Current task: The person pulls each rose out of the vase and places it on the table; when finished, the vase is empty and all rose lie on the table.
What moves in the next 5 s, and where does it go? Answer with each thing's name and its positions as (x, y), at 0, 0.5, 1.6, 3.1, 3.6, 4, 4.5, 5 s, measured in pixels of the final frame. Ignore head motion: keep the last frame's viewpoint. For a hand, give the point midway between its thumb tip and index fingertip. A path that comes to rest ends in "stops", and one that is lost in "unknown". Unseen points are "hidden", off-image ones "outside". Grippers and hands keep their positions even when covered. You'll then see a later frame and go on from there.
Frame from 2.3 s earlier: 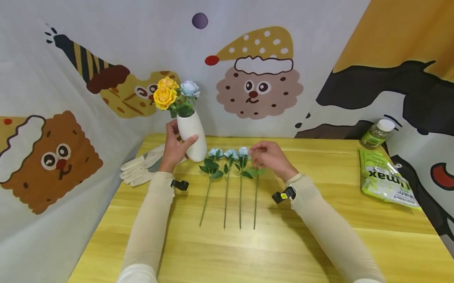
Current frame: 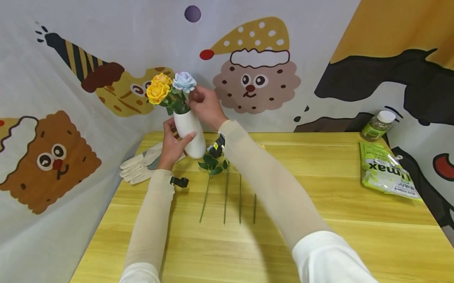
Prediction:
light blue rose: (184, 83) (200, 71) (275, 77) (280, 127) (279, 144) (277, 149) stops
right hand: (187, 95) (195, 84) (256, 83) (281, 143) (282, 158) (279, 164) (279, 162) (278, 154)

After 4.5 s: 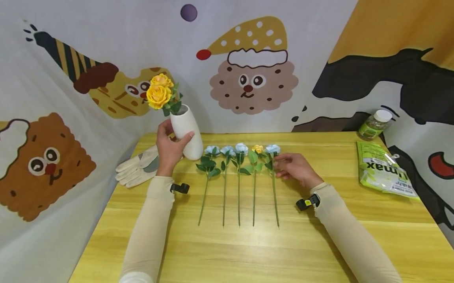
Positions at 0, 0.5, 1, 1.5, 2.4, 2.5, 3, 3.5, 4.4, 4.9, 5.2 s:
yellow rose: (159, 96) (159, 96) (159, 96) (159, 96) (158, 96) (159, 96) (166, 89) (203, 90) (272, 95) (281, 105) (276, 107)
right hand: (277, 162) (276, 155) (249, 148) (217, 133) (168, 109) (168, 110) (171, 101) (193, 96) (247, 97) (260, 113) (261, 122)

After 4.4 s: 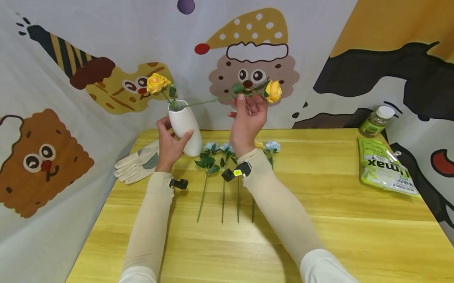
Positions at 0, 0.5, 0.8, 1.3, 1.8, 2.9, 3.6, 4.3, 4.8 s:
yellow rose: (272, 91) (281, 102) (276, 103) (278, 119) (288, 131) (288, 146) stops
right hand: (246, 93) (260, 110) (261, 118) (274, 137) (290, 148) (291, 161) (293, 153) (270, 137) (234, 124)

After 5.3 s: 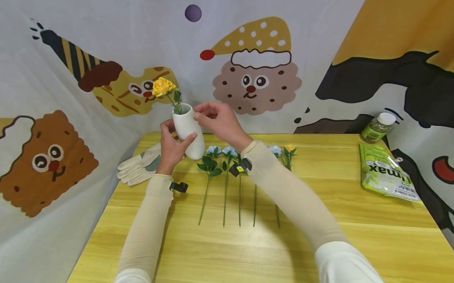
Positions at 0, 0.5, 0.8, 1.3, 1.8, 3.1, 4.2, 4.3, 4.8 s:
yellow rose: (163, 87) (163, 87) (160, 89) (166, 85) (190, 77) (264, 73) (289, 106) (289, 110) (298, 126)
right hand: (195, 113) (170, 98) (168, 101) (171, 98) (188, 86) (251, 78) (285, 120) (287, 124) (301, 140)

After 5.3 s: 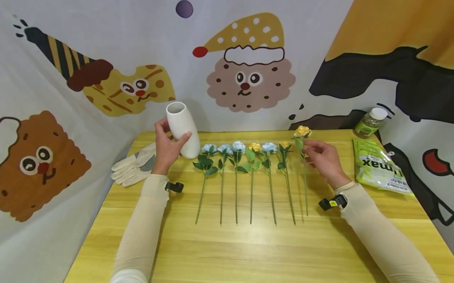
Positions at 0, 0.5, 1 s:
yellow rose: (302, 133) (303, 140) (299, 145)
right hand: (306, 145) (306, 151) (304, 156)

